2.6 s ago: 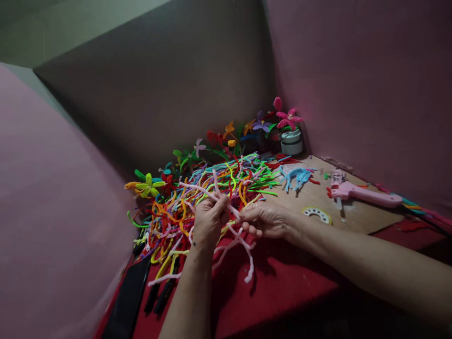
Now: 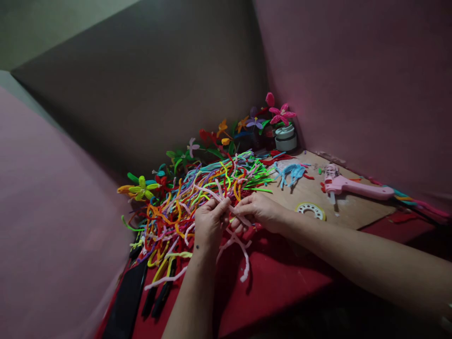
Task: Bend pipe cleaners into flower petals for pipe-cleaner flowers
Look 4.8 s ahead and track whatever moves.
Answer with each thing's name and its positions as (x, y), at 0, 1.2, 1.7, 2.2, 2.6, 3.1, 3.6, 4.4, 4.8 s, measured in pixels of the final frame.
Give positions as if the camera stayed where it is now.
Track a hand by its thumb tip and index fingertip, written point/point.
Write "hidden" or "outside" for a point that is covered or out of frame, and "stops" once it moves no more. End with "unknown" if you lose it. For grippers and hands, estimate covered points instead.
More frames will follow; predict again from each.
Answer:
light pink pipe cleaner petal: (232, 209) (234, 207) (231, 203) (229, 198) (230, 201) (232, 193) (240, 193) (233, 205) (234, 209)
left hand: (230, 198)/(229, 208) (233, 208)/(238, 206) (235, 214)/(234, 221) (226, 198)/(226, 201) (231, 203)/(231, 210) (234, 198)/(232, 205) (236, 203)/(237, 205) (230, 203)/(233, 208) (232, 206)/(231, 216)
right hand: (233, 213)/(233, 220) (238, 211)/(241, 215) (238, 213)/(241, 220) (236, 198)/(237, 209) (234, 207)/(238, 216) (236, 202)/(239, 210) (236, 202)/(239, 209) (233, 209)/(246, 219) (235, 211)/(245, 219)

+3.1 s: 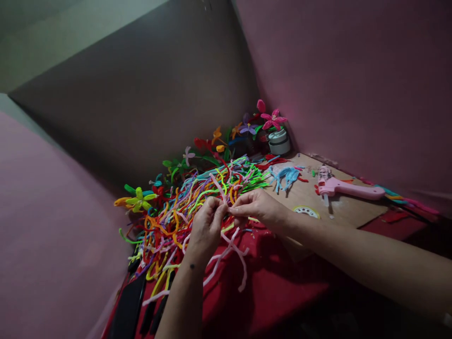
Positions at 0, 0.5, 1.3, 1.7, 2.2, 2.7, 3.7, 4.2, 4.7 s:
light pink pipe cleaner petal: (225, 202) (234, 201) (228, 214) (228, 217) (230, 218) (230, 217) (242, 199) (242, 205) (239, 204)
left hand: (228, 206)/(227, 214) (230, 211)/(232, 213) (224, 212)/(228, 216) (227, 215)/(226, 224) (228, 214)/(228, 215) (227, 210)/(228, 218) (244, 225)/(253, 218) (249, 225)/(258, 224) (234, 216)/(237, 217)
right hand: (229, 211)/(234, 219) (230, 211)/(233, 218) (227, 218)/(241, 228) (230, 220)/(239, 227) (230, 218)/(237, 225) (230, 220)/(240, 228) (237, 201)/(241, 200) (238, 209)/(240, 208) (236, 207)/(241, 210)

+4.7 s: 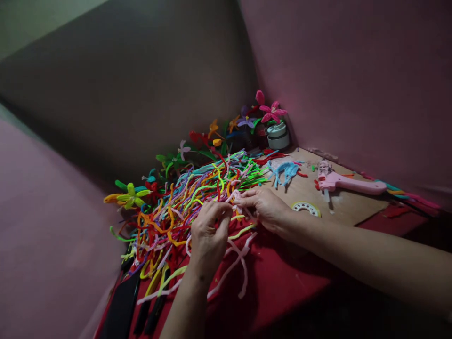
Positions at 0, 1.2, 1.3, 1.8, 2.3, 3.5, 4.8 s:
light pink pipe cleaner petal: (237, 200) (229, 206) (228, 209) (229, 206) (234, 200) (240, 198) (237, 203)
left hand: (232, 213)/(235, 213) (232, 219)/(230, 232) (232, 218)/(230, 231) (237, 217)/(241, 214) (234, 211)/(232, 205) (241, 219)/(238, 201) (238, 209)/(237, 214)
right hand: (234, 203)/(239, 206) (230, 207)/(234, 215) (231, 208)/(235, 216) (231, 207)/(234, 217) (234, 198)/(240, 203) (238, 198)/(241, 198) (235, 194)/(238, 202)

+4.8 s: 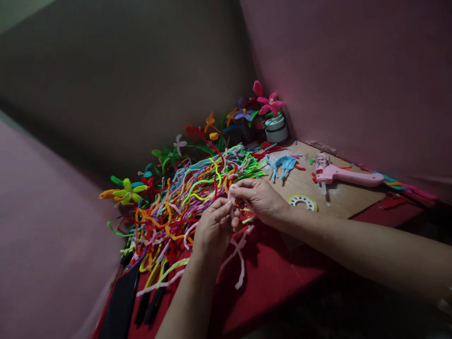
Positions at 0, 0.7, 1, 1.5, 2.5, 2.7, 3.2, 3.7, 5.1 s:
light pink pipe cleaner petal: (232, 197) (226, 197) (221, 195) (225, 194) (231, 196) (231, 194) (230, 195) (227, 195) (236, 196)
left hand: (233, 203)/(233, 207) (226, 204)/(227, 203) (223, 204)/(222, 204) (226, 204)/(226, 204) (232, 209)/(230, 204) (229, 205)/(229, 203) (229, 205)/(229, 203) (229, 204)/(229, 202) (237, 204)/(234, 210)
right hand: (230, 188)/(234, 196) (232, 202)/(232, 208) (228, 194)/(233, 195) (230, 194)/(234, 193) (234, 202)/(230, 206) (230, 199)/(230, 205) (226, 202)/(231, 206) (229, 195)/(232, 202) (235, 188)/(238, 189)

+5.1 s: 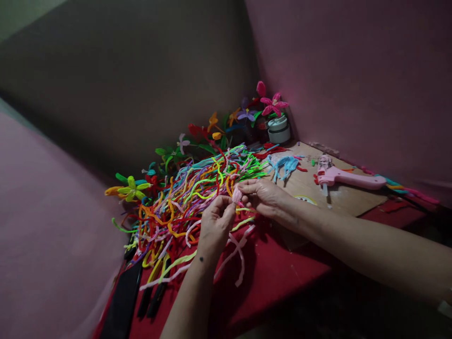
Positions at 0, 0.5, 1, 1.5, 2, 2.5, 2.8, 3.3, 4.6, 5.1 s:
light pink pipe cleaner petal: (237, 196) (234, 196) (231, 198) (227, 192) (228, 206) (233, 215) (231, 211) (233, 213) (237, 197) (239, 190)
left hand: (239, 204)/(236, 209) (236, 201)/(233, 211) (235, 199)/(234, 211) (231, 198)/(233, 208) (223, 199)/(226, 200) (226, 204)/(230, 208) (231, 204)/(233, 209) (229, 202)/(231, 209) (230, 209)/(234, 214) (223, 203)/(225, 210)
right hand: (236, 188)/(239, 189) (232, 184)/(238, 192) (229, 193)/(233, 199) (223, 194)/(227, 201) (221, 208)/(231, 217) (228, 216)/(238, 224) (228, 217)/(238, 225) (230, 217)/(240, 222) (232, 201)/(244, 209) (234, 192)/(243, 201)

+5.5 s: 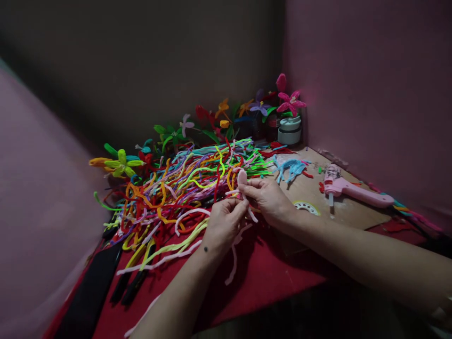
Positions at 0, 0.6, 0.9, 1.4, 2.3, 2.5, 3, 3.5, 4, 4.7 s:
light pink pipe cleaner petal: (242, 185) (244, 185) (248, 180) (214, 232) (216, 223) (216, 222) (216, 231) (217, 227) (222, 215) (225, 209)
curved light pink pipe cleaner: (189, 213) (189, 213) (198, 213) (206, 210) (205, 195) (208, 198) stops
scissors with red and yellow handles: hidden hidden hidden hidden (185, 213) (185, 213) (185, 213) (192, 214) (166, 233) (126, 174)
left hand: (253, 200)/(250, 215) (253, 210)/(248, 215) (197, 210)/(199, 203) (200, 213)/(197, 218) (191, 198)/(194, 196) (193, 212)/(195, 211) (185, 226)/(183, 225) (194, 213)/(192, 217) (182, 233)/(176, 239) (179, 176)/(178, 168)
right hand: (239, 185)/(244, 195) (240, 184)/(248, 196) (244, 179)/(250, 192) (211, 239)/(217, 247) (214, 232)/(220, 234) (213, 230)/(218, 236) (213, 232)/(218, 241) (215, 232)/(219, 239) (219, 224)/(226, 227) (221, 215)/(222, 217)

